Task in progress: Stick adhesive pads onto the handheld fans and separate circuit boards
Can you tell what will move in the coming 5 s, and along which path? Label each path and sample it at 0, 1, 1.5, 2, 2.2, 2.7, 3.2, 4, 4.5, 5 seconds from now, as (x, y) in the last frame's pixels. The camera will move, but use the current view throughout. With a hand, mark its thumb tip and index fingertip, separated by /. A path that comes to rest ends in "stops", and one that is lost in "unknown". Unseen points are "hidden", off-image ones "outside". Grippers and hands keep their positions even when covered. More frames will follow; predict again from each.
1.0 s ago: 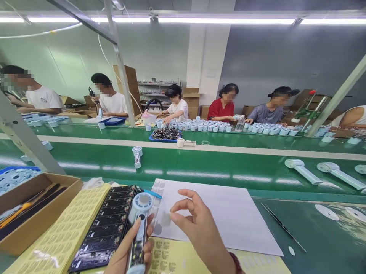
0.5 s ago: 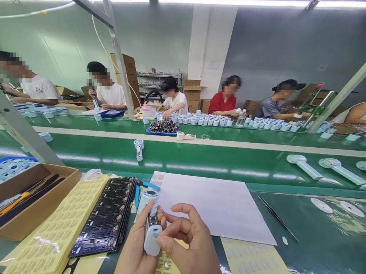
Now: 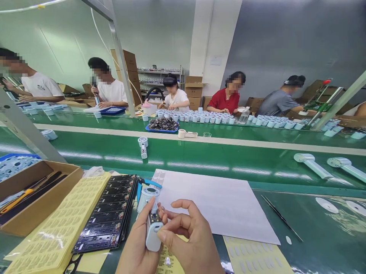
light blue handheld fan: (152, 217) hidden hidden (145, 242) (144, 239) (156, 219) (157, 212) (149, 146) (154, 150) (154, 150)
light blue handheld fan: (143, 147) (143, 147) (143, 147) (143, 147) (143, 147) (143, 147) (143, 147) (143, 147) (153, 140) (176, 123)
right hand: (162, 236)/(170, 209) (189, 250)/(185, 256) (189, 248)/(184, 256) (181, 249)/(176, 251) (180, 244)/(179, 247) (162, 247)/(163, 248) (161, 239)/(161, 240) (171, 195)/(168, 199) unknown

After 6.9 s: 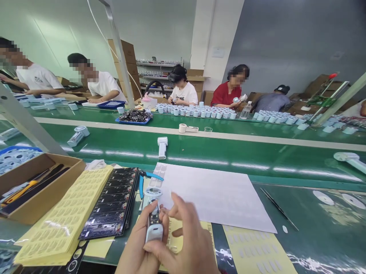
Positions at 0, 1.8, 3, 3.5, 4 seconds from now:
light blue handheld fan: (153, 216) hidden (145, 144) (151, 145) (151, 145)
light blue handheld fan: (78, 135) (78, 135) (78, 135) (105, 129) (112, 128)
right hand: (153, 242)/(170, 193) (169, 223)/(169, 227) (167, 173)/(159, 167) unknown

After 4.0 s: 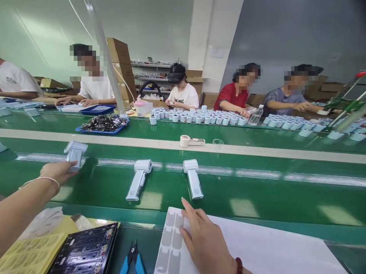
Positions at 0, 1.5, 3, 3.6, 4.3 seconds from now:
light blue handheld fan: (74, 155) outside outside outside outside
left hand: (84, 158)/(87, 155) outside outside outside unknown

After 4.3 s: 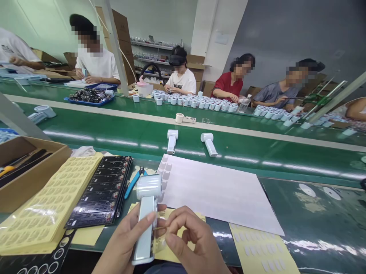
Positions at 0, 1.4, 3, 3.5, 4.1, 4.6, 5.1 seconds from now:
light blue handheld fan: (146, 217) (149, 137) (160, 139) stops
light blue handheld fan: (40, 115) (40, 115) hidden (86, 97) (127, 163) (146, 201) (144, 203)
left hand: (156, 209)/(158, 202) (153, 137)/(153, 138) unknown
right hand: (164, 239)/(167, 242) (173, 170)/(170, 158) unknown

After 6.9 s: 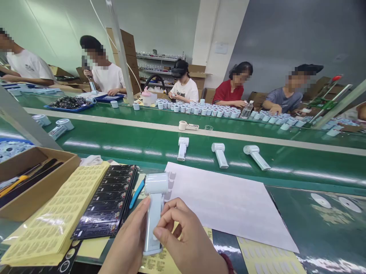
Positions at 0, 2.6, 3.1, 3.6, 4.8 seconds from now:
light blue handheld fan: (154, 212) (158, 145) stops
light blue handheld fan: (61, 128) hidden (125, 156) (151, 204) (155, 212)

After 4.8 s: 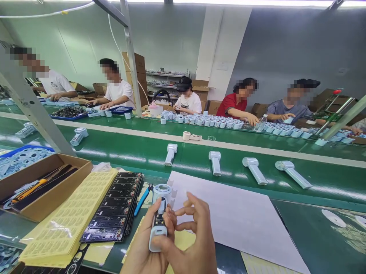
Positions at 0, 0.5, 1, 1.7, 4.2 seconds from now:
light blue handheld fan: (160, 217) (152, 225) (142, 235) (155, 215) (155, 147)
light blue handheld fan: (78, 136) (78, 136) (78, 136) (78, 136) (129, 129)
right hand: (163, 234)/(181, 199) (174, 235)/(172, 241) (170, 235)/(173, 243) (157, 237)/(157, 240) (179, 185)/(184, 178)

